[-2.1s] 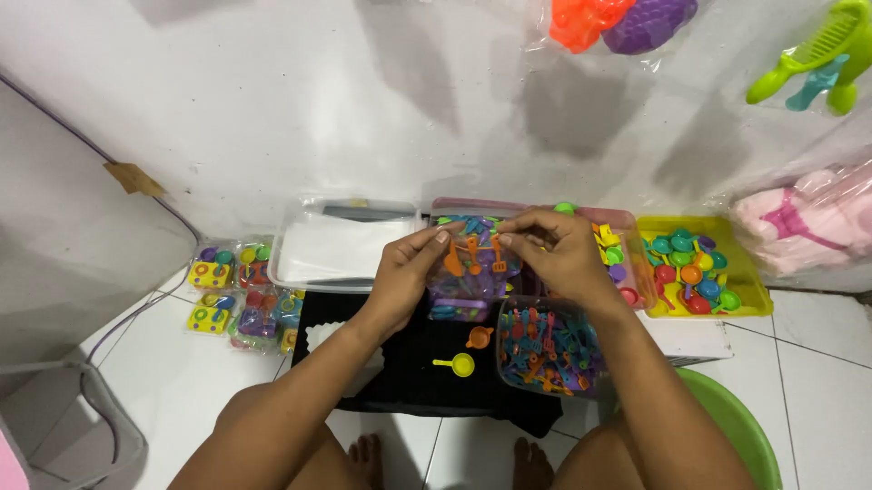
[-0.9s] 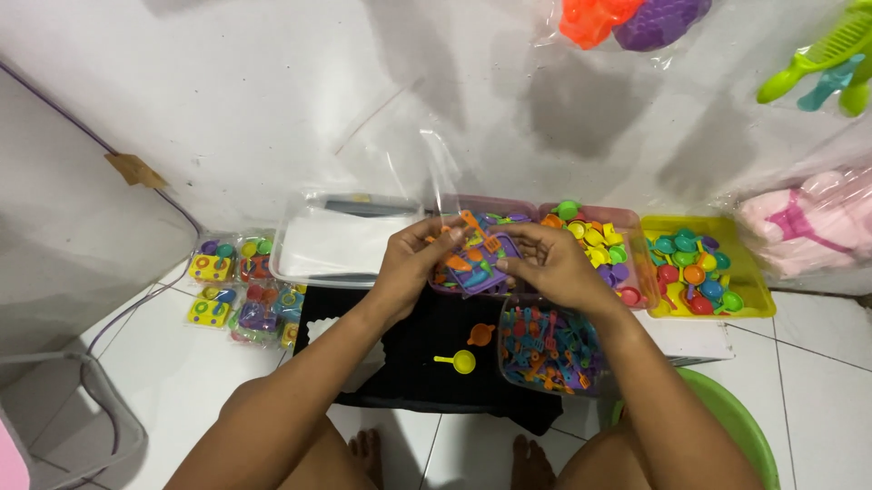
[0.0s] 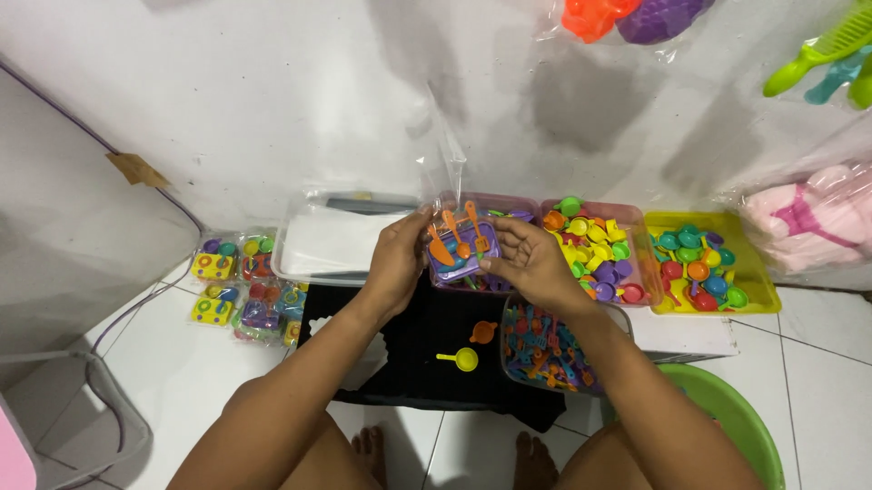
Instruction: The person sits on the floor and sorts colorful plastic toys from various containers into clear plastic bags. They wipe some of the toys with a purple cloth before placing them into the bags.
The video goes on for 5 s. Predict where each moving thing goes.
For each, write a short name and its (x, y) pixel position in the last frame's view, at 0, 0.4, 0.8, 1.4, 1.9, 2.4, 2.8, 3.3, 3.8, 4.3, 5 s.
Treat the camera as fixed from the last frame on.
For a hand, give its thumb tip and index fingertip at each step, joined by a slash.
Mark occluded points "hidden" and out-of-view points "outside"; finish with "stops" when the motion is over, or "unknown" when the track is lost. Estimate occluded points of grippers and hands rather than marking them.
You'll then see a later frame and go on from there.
clear plastic bag with purple toy stove and orange utensils: (461, 240) (463, 241) (468, 245) (489, 250) (486, 246) (467, 260) (451, 266) (433, 257) (435, 255) (453, 254) (472, 286)
small orange toy pot: (484, 332) (484, 332) (484, 332) (484, 332) (484, 332) (484, 332) (484, 332) (471, 323) (460, 316) (546, 228) (539, 198)
left hand: (438, 201)/(456, 216) (430, 214)/(449, 213) (438, 216)/(459, 214) (460, 233)/(475, 224) (483, 244)/(452, 209) (441, 231)/(461, 216) (438, 245)/(447, 232) (418, 229)/(425, 219) (419, 233)/(428, 227) (436, 241)/(443, 235) (461, 273)/(466, 267)
right hand: (481, 265)/(483, 218) (483, 261)/(482, 220) (495, 227)/(493, 215) (528, 211)/(527, 210) (513, 222)/(520, 220) (468, 265)/(478, 228) (490, 235)/(507, 206) (473, 335)/(465, 327) (462, 321)/(472, 308) (558, 232)/(581, 217) (541, 201)/(535, 189)

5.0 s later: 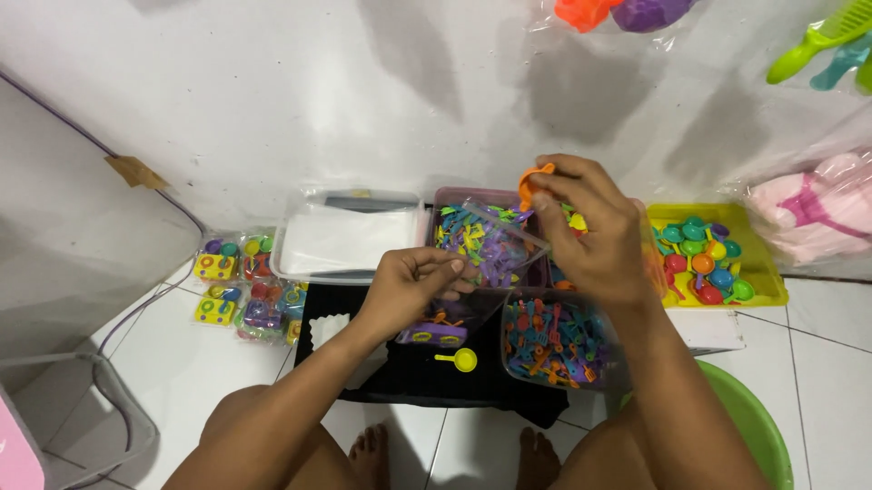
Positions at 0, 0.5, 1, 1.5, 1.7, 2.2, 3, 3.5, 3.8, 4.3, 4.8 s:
clear plastic bag with purple toy stove and orange utensils: (470, 279) (465, 276) (468, 272) (471, 277) (469, 277) (463, 279) (465, 268) (464, 258) (465, 257) (483, 253) (474, 255)
small orange toy pot: (533, 186) (494, 211) (501, 208) (497, 219) (492, 221) (489, 220) (485, 251) (485, 256) (487, 252) (498, 248) (484, 267)
left hand: (460, 266)/(466, 260) (458, 256)/(463, 250) (461, 255)/(468, 253) (468, 257)/(475, 249) (464, 256)/(469, 252) (462, 252)/(463, 248) (461, 248)/(466, 244) (451, 236)/(461, 232) (448, 229)/(460, 223) (465, 270)/(471, 262) (458, 254)/(465, 246)
right hand: (538, 191)/(531, 179) (487, 236)/(491, 207) (487, 236)/(498, 207) (494, 231)/(493, 224) (488, 236)/(490, 219) (484, 235)/(492, 214) (487, 243)/(488, 235) (486, 254)/(496, 208) (488, 237)/(489, 235) (505, 220)/(507, 220) (491, 257)/(492, 246)

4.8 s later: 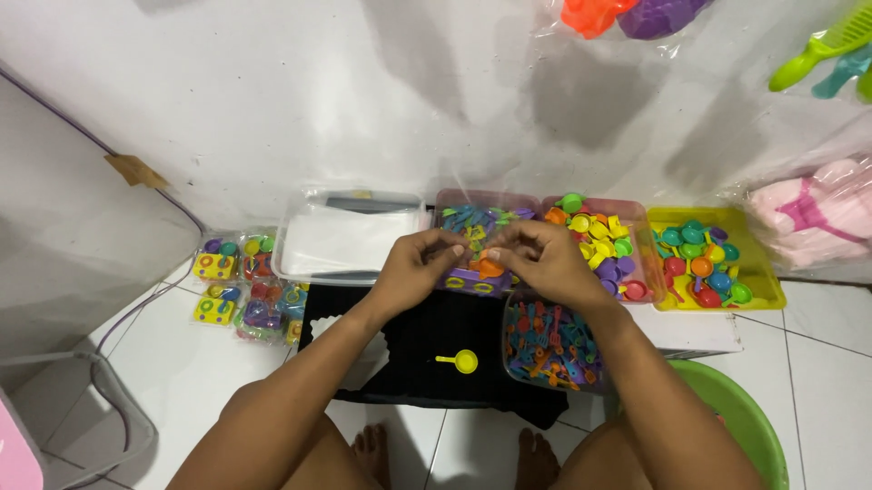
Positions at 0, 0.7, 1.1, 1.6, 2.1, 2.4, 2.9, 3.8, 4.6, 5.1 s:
clear plastic bag with purple toy stove and orange utensils: (477, 253) (482, 249) (463, 244) (461, 223) (474, 227) (492, 243) (497, 256) (493, 242) stops
small orange toy pot: (488, 265) (493, 257) (464, 248) (455, 247) (461, 256) (480, 276) (487, 286) (501, 275) (501, 264) (502, 255)
small yellow toy frying pan: (465, 361) (465, 361) (465, 361) (445, 352) (596, 177) (599, 142) (573, 171) (509, 212) (498, 245) (495, 234)
left hand: (461, 252)/(468, 244) (471, 261)/(474, 237) (434, 223)/(443, 215) (425, 218)/(432, 207) (435, 231)/(445, 220) (461, 244)/(469, 237) (469, 253)/(478, 246) (469, 241)/(479, 234) (460, 226)/(473, 222) (478, 240)/(477, 214)
right hand: (494, 255)/(495, 244) (505, 236)/(505, 230) (479, 258)/(510, 232) (469, 362)/(449, 338) (615, 178)/(629, 160) (603, 140)/(615, 117) (573, 169)/(580, 149) (556, 158)/(557, 128) (509, 202)/(509, 193) (506, 217)/(511, 210)

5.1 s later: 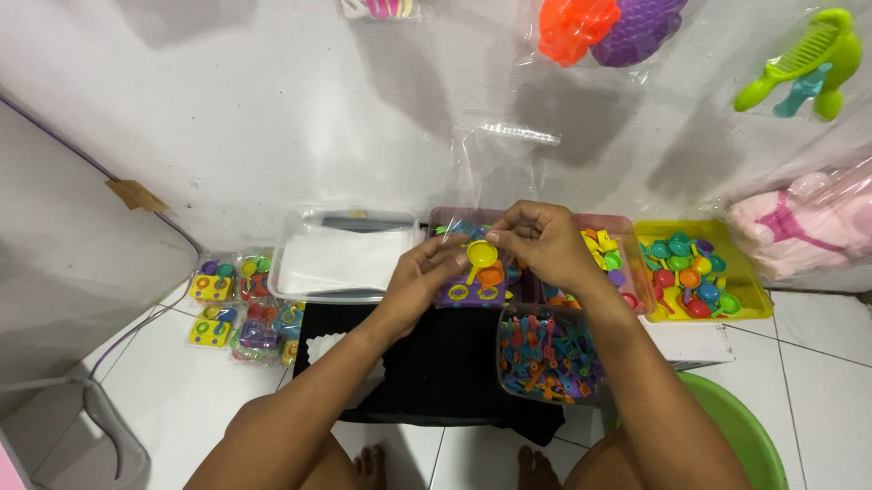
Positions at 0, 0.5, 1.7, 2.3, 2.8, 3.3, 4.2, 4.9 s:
clear plastic bag with purple toy stove and orange utensils: (478, 261) (482, 262) (474, 255) (471, 252) (468, 253) (463, 252) (461, 256) (478, 260)
small orange toy pot: (490, 275) (499, 267) (490, 244) (486, 244) (483, 238) (476, 245) (476, 248) (493, 266)
small yellow toy frying pan: (481, 255) (477, 252) (458, 248) (457, 248) (456, 245) (449, 244) (445, 248) (466, 266)
left hand: (467, 261)/(465, 237) (473, 294)/(473, 247) (461, 268)/(463, 239) (441, 240)/(461, 240) (439, 234)/(460, 238) (455, 243)/(456, 237) (468, 257)/(457, 244) (464, 259)/(464, 245)
right hand: (493, 239)/(498, 232) (492, 245)/(497, 237) (485, 265)/(486, 193) (471, 278)/(493, 191) (468, 276)/(491, 190) (471, 276)/(492, 194) (520, 480)/outside (512, 239)/(513, 234)

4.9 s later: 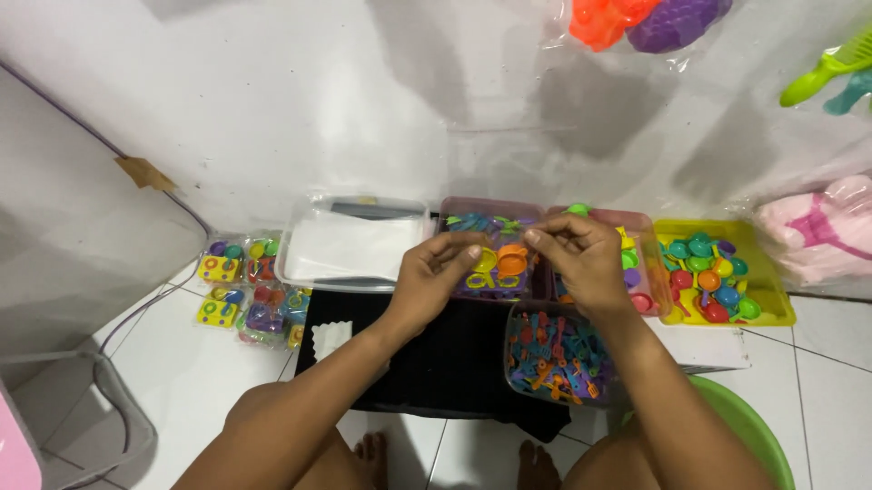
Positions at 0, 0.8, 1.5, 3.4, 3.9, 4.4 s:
clear plastic bag with purple toy stove and orange utensils: (496, 253) (507, 250) (513, 262) (383, 180) (404, 239) (269, 341)
small orange toy pot: (511, 260) (525, 258) (527, 265) (409, 177) (427, 228) (247, 365)
small yellow toy frying pan: (484, 260) (495, 257) (501, 266) (387, 173) (413, 221) (231, 363)
left hand: (481, 252)/(482, 237) (475, 243)/(470, 227) (479, 257)/(482, 237) (365, 184)/(350, 176) (384, 236)/(374, 226) (392, 225)/(370, 211)
right hand: (532, 233)/(534, 228) (536, 245)/(544, 236) (534, 255)/(538, 241) unknown

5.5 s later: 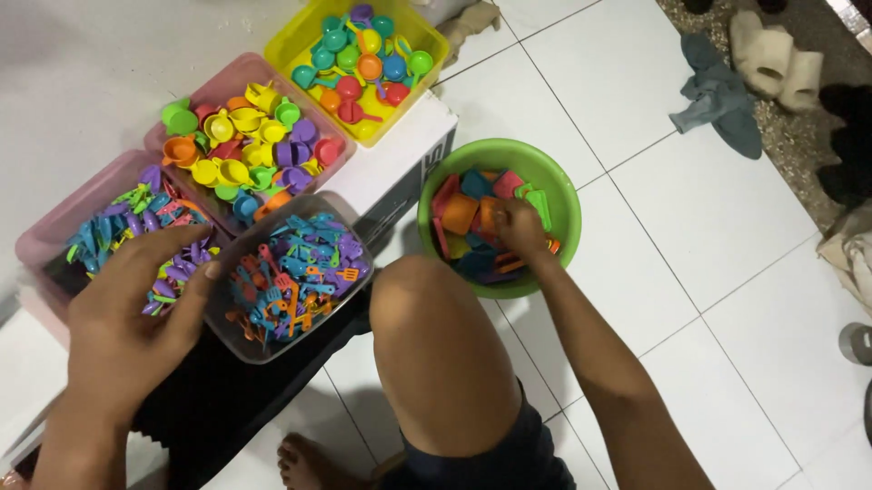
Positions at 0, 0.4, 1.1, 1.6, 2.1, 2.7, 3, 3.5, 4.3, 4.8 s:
blue toy stove with pink burners: hidden hidden (487, 190) (197, 177) (136, 203) (227, 232) (206, 230) (251, 222) (197, 189) (205, 192)
pale purple and white cloth: (144, 460) (144, 460) (144, 460) (144, 460) (211, 374) (29, 352) (47, 284) outside (26, 251) (45, 240)
left hand: (206, 275)/(189, 234) (225, 278)/(220, 243) (359, 227)/(356, 182) (194, 166)/(184, 162) (106, 194)/(110, 177) (247, 237)/(226, 206) (254, 237)/(205, 199) (179, 208)/(236, 176) (192, 209)/(172, 163) (193, 213)/(182, 167)
right hand: (497, 213)/(497, 213) (495, 210)/(500, 202) (516, 169)/(522, 152) (311, 195)/(317, 171) (282, 353)/(283, 340) (268, 222)/(263, 213) (290, 200)/(295, 193) (240, 231)/(237, 173) (227, 246)/(208, 239) (242, 235)/(225, 228)

